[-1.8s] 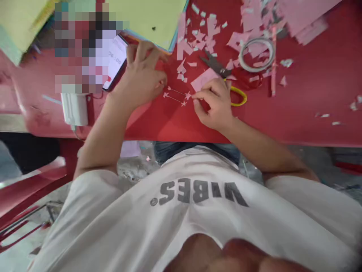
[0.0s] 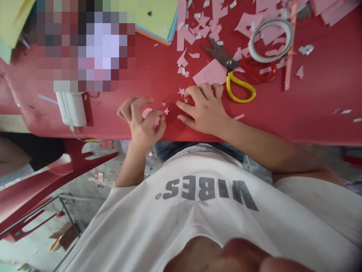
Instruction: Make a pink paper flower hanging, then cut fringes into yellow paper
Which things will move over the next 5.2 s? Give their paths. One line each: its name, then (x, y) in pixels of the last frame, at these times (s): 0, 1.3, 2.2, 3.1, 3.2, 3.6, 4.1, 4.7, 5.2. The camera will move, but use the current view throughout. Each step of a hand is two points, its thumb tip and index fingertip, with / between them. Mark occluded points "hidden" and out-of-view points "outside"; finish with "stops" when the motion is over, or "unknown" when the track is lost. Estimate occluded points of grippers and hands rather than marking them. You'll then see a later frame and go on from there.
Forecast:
pink paper flower with star strings: (150, 116) (153, 118) (150, 131) (150, 131) (150, 131) (150, 131) (150, 131) (153, 143) (151, 151)
narrow pink paper strip: hidden hidden (145, 127) (131, 118) (134, 120) (122, 111) stops
left hand: (161, 120)/(159, 114) (182, 134)/(182, 112) (152, 138)/(143, 127) (147, 135)/(135, 120) (149, 137)/(139, 123) (149, 139)/(135, 116) (151, 138)/(131, 113) (146, 145)/(154, 144) (155, 146)/(154, 144)
right hand: (180, 118)/(176, 106) (195, 101)/(192, 93) (189, 120)/(186, 118) (186, 125)/(180, 121) (185, 126)/(178, 122) (185, 128)/(181, 127) (186, 129)/(180, 128) (185, 133)/(183, 133) (197, 119)/(192, 112)

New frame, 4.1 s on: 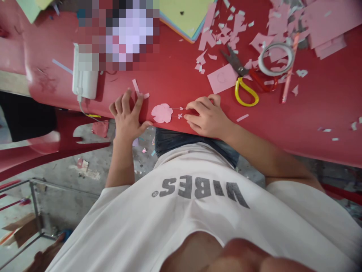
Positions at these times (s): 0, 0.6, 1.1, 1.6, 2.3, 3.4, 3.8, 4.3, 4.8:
pink paper flower with star strings: (162, 113) (162, 124) (159, 129) (141, 111) (175, 87) (179, 91) stops
left hand: (157, 124)/(142, 97) (151, 129)/(157, 132) (159, 132)/(158, 130) (146, 110)/(136, 112) (164, 96)/(166, 95) (172, 63)/(177, 65) (172, 59)/(177, 64) (172, 59)/(175, 68) (171, 66)/(177, 68)
right hand: (192, 121)/(186, 120) (190, 125)/(187, 125) (207, 109)/(202, 104) (263, 82)/(257, 69) (259, 101)/(258, 95) (183, 100)/(180, 96) (184, 100)/(180, 94) (184, 101)/(180, 88) (183, 101)/(179, 84)

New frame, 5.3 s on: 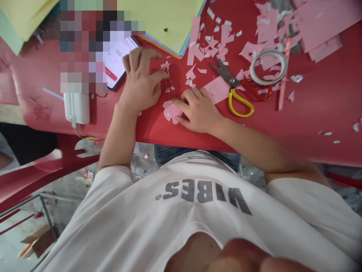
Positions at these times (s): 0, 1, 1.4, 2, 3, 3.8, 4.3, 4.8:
pink paper flower with star strings: (172, 111) (173, 111) (173, 111) (174, 111) (187, 108) stops
thin white thread: hidden hidden hidden hidden hidden hidden outside (224, 55)
left hand: (158, 85)/(171, 77) (160, 84)/(172, 75) (173, 99)/(168, 79) (172, 101)/(171, 72) (177, 102)/(171, 66) (186, 91)/(181, 58) (213, 54)/(212, 57) (221, 50)/(211, 59)
right hand: (176, 118)/(171, 101) (181, 109)/(179, 96) (182, 111)/(179, 104) (180, 113)/(176, 108) (319, 11)/(317, 12) unknown

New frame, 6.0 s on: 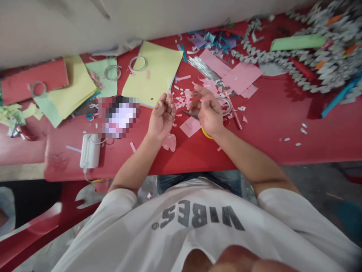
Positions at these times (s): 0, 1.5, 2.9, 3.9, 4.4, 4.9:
thin white thread: (181, 99) (184, 106) (183, 101) (192, 102) (183, 101) (158, 100)
left hand: (161, 100)/(164, 95) (162, 103)/(170, 114) (151, 96)/(161, 107) (168, 106)/(180, 106) (163, 101)/(168, 106) (163, 100)/(163, 102)
right hand: (207, 97)/(196, 93) (202, 91)/(200, 106) (211, 89)/(211, 111) (223, 84)/(219, 107) (209, 89)/(201, 101) (208, 121)/(208, 111)

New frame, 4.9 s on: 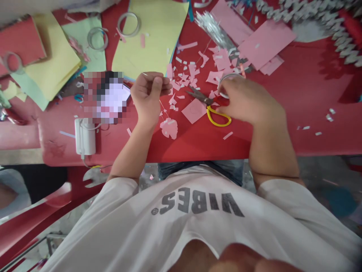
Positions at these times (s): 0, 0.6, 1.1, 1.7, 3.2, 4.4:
thin white thread: (154, 76) (167, 74) (176, 77) (161, 72) (160, 75) (156, 79)
scissors with yellow and red handles: (208, 102) (208, 102) (208, 98) (216, 85) (194, 92) hidden
left hand: (160, 74)/(161, 78) (151, 68)/(154, 72) (159, 68)/(158, 76) (145, 65)/(148, 71) (150, 69)/(151, 80) (155, 68)/(154, 81)
right hand: (215, 104)/(216, 91) (206, 107)/(218, 94) (205, 104)/(219, 92) (216, 99)/(225, 95) (184, 98)/(196, 113) unknown

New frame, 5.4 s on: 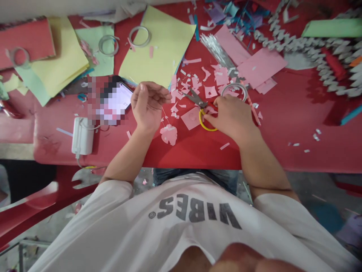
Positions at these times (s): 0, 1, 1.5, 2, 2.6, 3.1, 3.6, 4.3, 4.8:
thin white thread: (147, 88) (174, 103) (175, 103) (184, 105) (193, 106) (183, 115) (186, 117) (186, 109) (188, 114)
white tape roll: (234, 93) (234, 93) (234, 93) (234, 93) (234, 93) (234, 93) (234, 93) (231, 95) (242, 87)
left hand: (144, 81)/(159, 89) (173, 95)/(175, 112) (178, 96)/(176, 113) (183, 101)/(181, 114) (169, 92)/(175, 101) (167, 89)/(175, 103) (177, 94)/(178, 108) (188, 98)/(186, 110) (192, 113)/(188, 110)
right hand: (201, 111)/(212, 108) (207, 99)/(198, 114) (204, 93)/(198, 116) (194, 100)/(194, 118) (196, 101)/(193, 106) (190, 117)/(188, 116) (191, 121)/(190, 117) (228, 95)/(230, 92) (243, 97)/(241, 97)

